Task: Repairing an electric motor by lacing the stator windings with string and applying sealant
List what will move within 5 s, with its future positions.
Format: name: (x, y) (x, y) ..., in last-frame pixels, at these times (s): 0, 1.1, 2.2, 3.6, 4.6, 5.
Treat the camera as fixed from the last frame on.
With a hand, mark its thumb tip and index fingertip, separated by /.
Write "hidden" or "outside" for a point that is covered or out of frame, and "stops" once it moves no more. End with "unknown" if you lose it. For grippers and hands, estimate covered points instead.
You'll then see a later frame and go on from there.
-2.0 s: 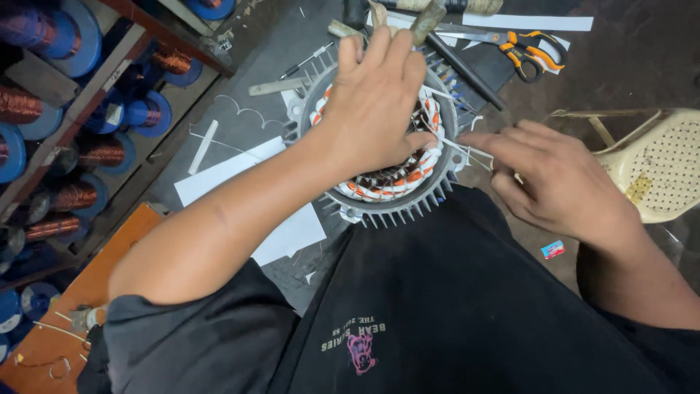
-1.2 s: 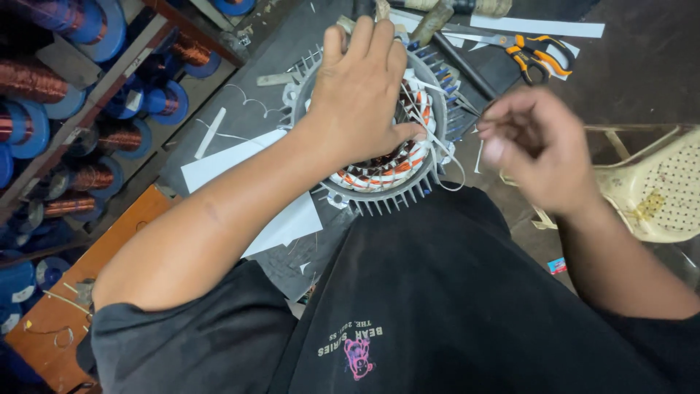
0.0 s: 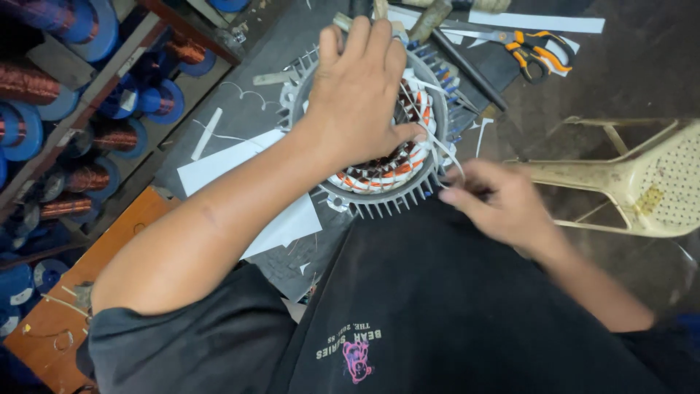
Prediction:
white lacing string: (452, 159) (474, 152) (428, 150) (424, 130) (439, 179) (444, 189)
left hand: (426, 133)/(387, 52) (429, 130)/(385, 45) (410, 133)/(422, 85) (413, 136)/(409, 101) (421, 133)/(376, 117) (419, 127)/(375, 114)
right hand: (452, 192)/(457, 181) (513, 185)/(524, 194) (416, 161)/(448, 137) (452, 142)/(426, 123) (468, 226)/(456, 217) (476, 241)/(465, 231)

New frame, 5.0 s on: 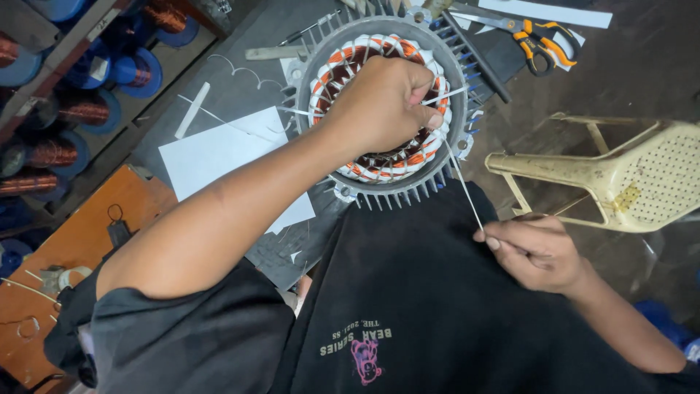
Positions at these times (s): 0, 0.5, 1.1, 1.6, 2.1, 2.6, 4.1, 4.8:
white lacing string: (464, 187) (458, 149) stops
small white sealant bottle: hidden hidden hidden outside outside (459, 37) hidden (485, 42)
left hand: (438, 120)/(397, 103) (426, 60)/(420, 28) (312, 96)/(294, 89) (303, 97)/(289, 86) (301, 108)/(289, 93) (303, 107)/(290, 93) outside (359, 104)/(369, 63)
right hand: (491, 241)/(479, 230) (564, 93)/(554, 86) outside outside outside (489, 7)/(457, 17) outside (502, 31)/(491, 7)

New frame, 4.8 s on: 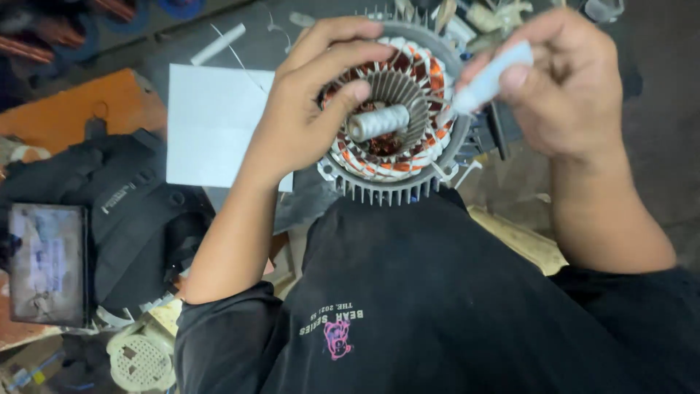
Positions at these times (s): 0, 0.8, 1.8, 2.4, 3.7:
small white sealant bottle: (492, 79) (456, 118) (457, 125) (452, 116) (447, 124)
left hand: (364, 82)/(387, 52) (464, 141)/(464, 91) (464, 144)/(462, 110) (461, 153)/(461, 77) (464, 139)/(466, 85)
right hand: (508, 75)/(508, 52) (449, 117)/(444, 112) (455, 115)/(444, 122) (443, 126)/(431, 113) (438, 123)/(432, 119)

